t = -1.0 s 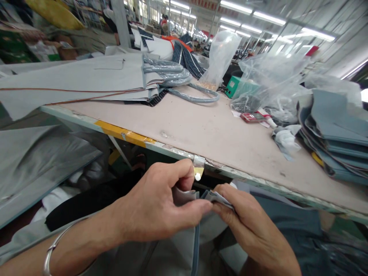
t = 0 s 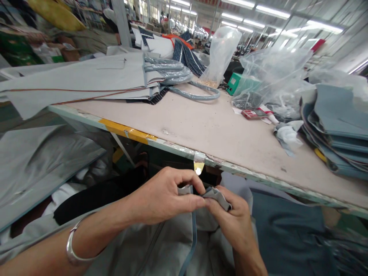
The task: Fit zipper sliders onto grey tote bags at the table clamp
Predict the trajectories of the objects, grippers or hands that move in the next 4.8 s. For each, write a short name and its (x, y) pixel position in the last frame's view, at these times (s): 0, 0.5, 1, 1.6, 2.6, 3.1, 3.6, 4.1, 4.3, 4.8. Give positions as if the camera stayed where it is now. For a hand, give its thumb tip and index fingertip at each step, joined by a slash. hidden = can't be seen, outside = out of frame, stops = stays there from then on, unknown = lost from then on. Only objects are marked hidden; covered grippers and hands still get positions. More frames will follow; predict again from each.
grey tote bag with blue zipper: (170, 244) (171, 240) (172, 246) (173, 245) (168, 244) (158, 217) (161, 211) stops
left hand: (202, 201)/(199, 198) (199, 198)/(195, 207) (194, 193)/(183, 204) (199, 207)/(198, 213) (191, 193)/(182, 203) (191, 172)/(181, 176) (193, 172)/(184, 177) (192, 172)/(184, 176) stops
right hand: (205, 202)/(209, 206) (222, 192)/(216, 197) (211, 189)/(209, 203) (205, 189)/(201, 186) (214, 187)/(214, 201) (208, 182)/(217, 192) (201, 184)/(209, 191) (200, 179)/(210, 191) (199, 180)/(210, 190) (199, 177)/(208, 188)

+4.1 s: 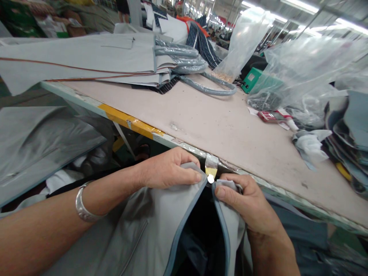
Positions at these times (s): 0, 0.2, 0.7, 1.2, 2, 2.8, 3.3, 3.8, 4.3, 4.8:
grey tote bag with blue zipper: (164, 226) (163, 226) (164, 226) (165, 228) (164, 226) (165, 227) (168, 228) (172, 227) (172, 232) (166, 228)
left hand: (204, 180)/(194, 183) (205, 181)/(195, 183) (205, 179)/(196, 181) (213, 184)/(198, 182) (209, 184)/(200, 182) (208, 183)/(199, 180) (210, 182)/(201, 180) (207, 182)/(196, 183) (206, 186)/(194, 192) (204, 186)/(194, 184)
right hand: (213, 189)/(222, 202) (211, 190)/(222, 200) (212, 186)/(219, 198) (212, 183)/(216, 195) (211, 185)/(216, 196) (212, 186)/(215, 196) (212, 183)/(216, 194) (213, 186)/(218, 194) (213, 185)/(214, 195) (213, 187)/(211, 196)

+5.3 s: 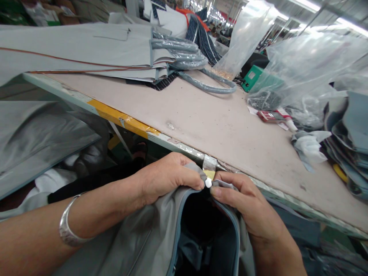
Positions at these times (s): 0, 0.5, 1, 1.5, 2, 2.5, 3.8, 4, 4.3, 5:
grey tote bag with blue zipper: (162, 234) (166, 229) (169, 230) (168, 227) (167, 228) (166, 229) (169, 229) (170, 227) (167, 228) (165, 231)
right hand: (210, 190)/(210, 200) (211, 187)/(211, 196) (212, 182)/(212, 193) (211, 185)/(213, 195) (211, 187)/(211, 198) (211, 188)/(212, 197) (211, 182)/(213, 192) (212, 184)/(215, 194) (211, 188)/(213, 196) (210, 191)/(214, 198)

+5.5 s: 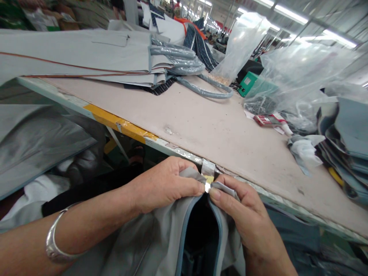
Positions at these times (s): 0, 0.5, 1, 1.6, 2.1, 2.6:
grey tote bag with blue zipper: (166, 238) (166, 237) (170, 233) (194, 204) (187, 207) (180, 210)
left hand: (207, 191)/(195, 191) (207, 187)/(199, 187) (208, 192)/(195, 190) (215, 189)/(209, 185) unknown

